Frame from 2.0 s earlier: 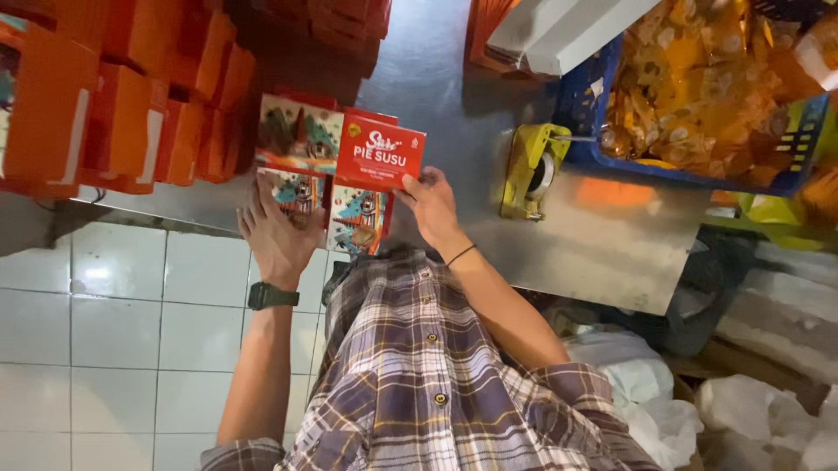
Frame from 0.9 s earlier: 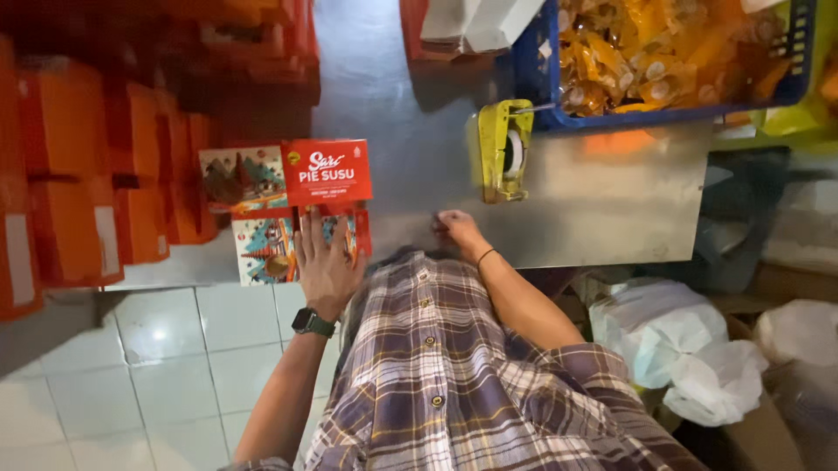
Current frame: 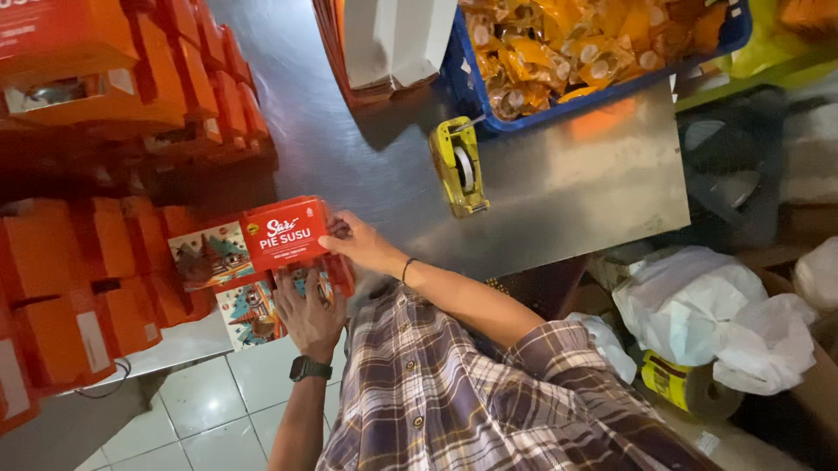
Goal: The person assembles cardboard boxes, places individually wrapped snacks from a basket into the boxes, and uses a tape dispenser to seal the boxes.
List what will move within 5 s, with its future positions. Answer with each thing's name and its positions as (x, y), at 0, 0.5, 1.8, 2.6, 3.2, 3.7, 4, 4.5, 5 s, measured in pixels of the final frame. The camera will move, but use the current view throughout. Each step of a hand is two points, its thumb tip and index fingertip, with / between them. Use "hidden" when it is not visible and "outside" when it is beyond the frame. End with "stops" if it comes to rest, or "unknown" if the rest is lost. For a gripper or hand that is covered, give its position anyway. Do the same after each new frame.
red Pie Susu box: hidden hidden outside outside outside (569, 56) (446, 215) (396, 234) (373, 244)
left hand: (338, 294)/(313, 276) (325, 297)/(318, 281) (405, 284)/(406, 269) (404, 284)/(404, 275) (403, 285)/(402, 275) (419, 250)/(411, 241) (447, 215)/(420, 190) (407, 213)/(365, 193) (417, 232)/(391, 203)
right hand: (316, 242)/(326, 224) (363, 236)/(368, 233) (528, 118)/(513, 124) (511, 130)/(507, 128) (641, 83)/(621, 64) (621, 85)/(628, 66) (514, 210)/(502, 200) (424, 215)/(437, 215) (412, 266)/(405, 237)

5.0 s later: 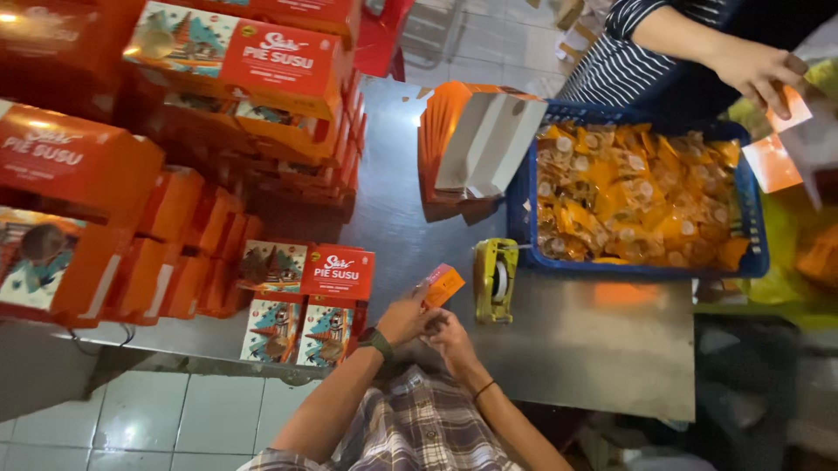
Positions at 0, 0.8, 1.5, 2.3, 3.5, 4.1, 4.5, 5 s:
red Pie Susu box: (422, 301) (456, 306) (458, 308) (455, 301) (473, 291) (467, 293) (470, 297) (482, 303)
left hand: (444, 317)/(431, 283) (433, 334)/(446, 322) (436, 332)/(434, 322) (430, 330)/(422, 321) (443, 314)/(444, 297) (440, 319)/(440, 307) (441, 322)/(443, 311) (449, 327)/(453, 315)
right hand: (428, 346)/(431, 317) (510, 314)/(512, 314) (497, 329)/(498, 336) (430, 312)/(434, 329) (514, 299)/(512, 311) (495, 324)/(498, 327) (487, 331)/(485, 327) (456, 317)/(464, 302)

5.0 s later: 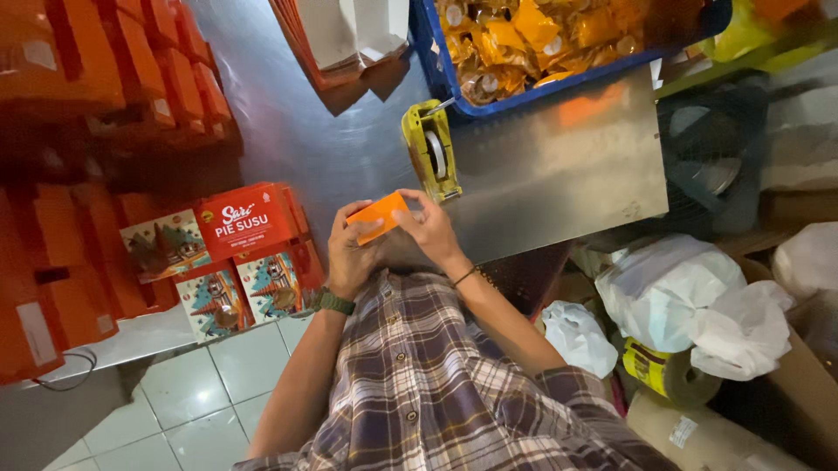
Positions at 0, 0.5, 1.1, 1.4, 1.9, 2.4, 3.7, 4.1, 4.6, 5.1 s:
red Pie Susu box: (380, 217) (378, 206) (405, 214) (387, 214) (372, 210) (377, 211) (293, 277) (243, 302) stops
left hand: (388, 235)/(385, 223) (331, 226)/(306, 220) (409, 247)/(410, 230) (384, 243)/(389, 233) (370, 235)/(373, 231) (367, 248)/(375, 238) (222, 347)/(223, 321) (160, 337)/(175, 326) (173, 328)/(140, 324) (247, 277)/(205, 256)
right hand: (394, 221)/(400, 200) (421, 203)/(420, 191) (405, 246)/(405, 233) (461, 182)/(460, 187) (446, 205)/(448, 211) (438, 227)/(432, 216) (358, 286)/(348, 248) (309, 295)/(317, 289) (308, 292)/(312, 283) (335, 270)/(342, 270)

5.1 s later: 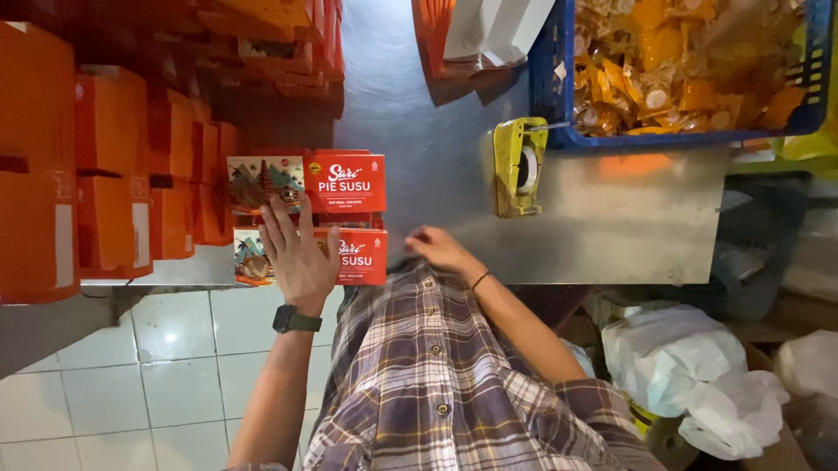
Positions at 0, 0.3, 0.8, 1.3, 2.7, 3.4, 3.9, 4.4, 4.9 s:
open white-lined cardboard box: hidden hidden hidden outside (471, 81) (456, 186) (451, 178) stops
bunch of orange wrapped snacks: hidden hidden hidden hidden hidden hidden (622, 85) (624, 93) (500, 202)
left hand: (334, 233)/(303, 201) (337, 232)/(306, 203) (336, 234)/(311, 196) (358, 235)/(321, 208) (358, 234)/(321, 212) (351, 234)/(316, 211) (345, 238)/(324, 219) (447, 231)/(447, 217) (457, 172)/(498, 175)
right hand: (404, 249)/(406, 252) (456, 256)/(462, 226) (464, 239)/(463, 217) (484, 232)/(473, 231) (479, 150)/(471, 158) (486, 226)/(477, 229) (610, 113)/(620, 75) (643, 108)/(647, 100) (515, 263)/(509, 252)

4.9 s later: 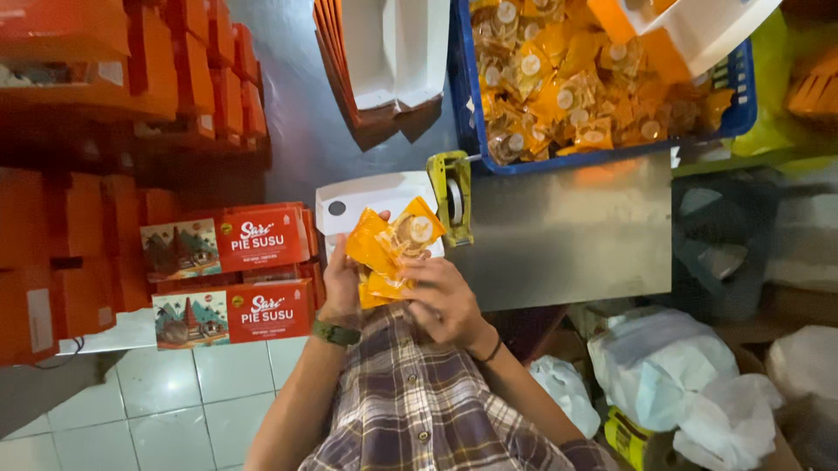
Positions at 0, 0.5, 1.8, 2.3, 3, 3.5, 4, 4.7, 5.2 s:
bunch of orange wrapped snacks: (388, 251) (366, 273) (367, 287) (360, 273) (373, 266) (349, 264) (361, 259) (366, 252) (372, 267)
single orange wrapped snack: hidden hidden hidden hidden hidden (471, 236) (503, 251) stops
left hand: (340, 226)/(386, 224) (320, 261)/(368, 230) (359, 287)/(355, 244) (320, 263)/(350, 248) (355, 270)/(347, 238) (335, 272)/(334, 250) (355, 291)/(336, 235) (293, 263)/(334, 229) (350, 268)/(352, 240)
right hand: (407, 311)/(399, 301) (447, 233)/(466, 222) (446, 232)/(437, 229) (443, 236)/(435, 228) (392, 266)/(392, 248) (479, 244)/(487, 236) (492, 255)/(510, 253) (449, 245)/(479, 215) (370, 253)/(405, 219)

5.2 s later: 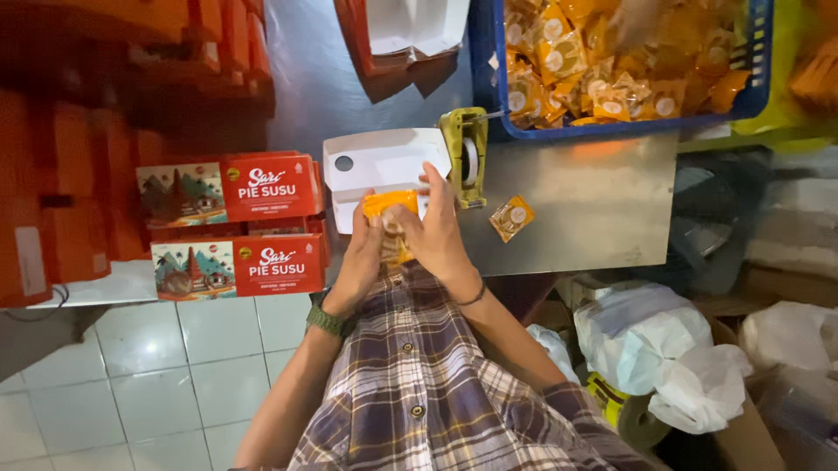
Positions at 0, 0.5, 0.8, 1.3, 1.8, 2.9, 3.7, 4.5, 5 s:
open white-lined cardboard box: (388, 177) (387, 187) (393, 201) (395, 195) stops
bunch of orange wrapped snacks: (392, 222) (399, 214) (401, 228) (366, 227) (365, 226) (366, 227) (366, 227) (366, 227) hidden
bunch of orange wrapped snacks: hidden hidden hidden hidden hidden (526, 100) (552, 84) (456, 205) (422, 210)
left hand: (378, 218)/(374, 192) (386, 234)/(335, 212) (378, 242)/(330, 230) (379, 243)/(352, 224) (377, 253)/(340, 222) (358, 267)/(358, 249) (354, 266)/(356, 255) (426, 230)/(422, 212) (364, 213)/(379, 201)
right hand: (397, 205)/(429, 173) (389, 221)/(404, 216) (406, 232)/(420, 226) (376, 245)/(380, 233) (376, 247)/(385, 230) (536, 115)/(536, 92) (543, 85)/(559, 82) (461, 204)/(463, 197) (441, 219)/(450, 203)

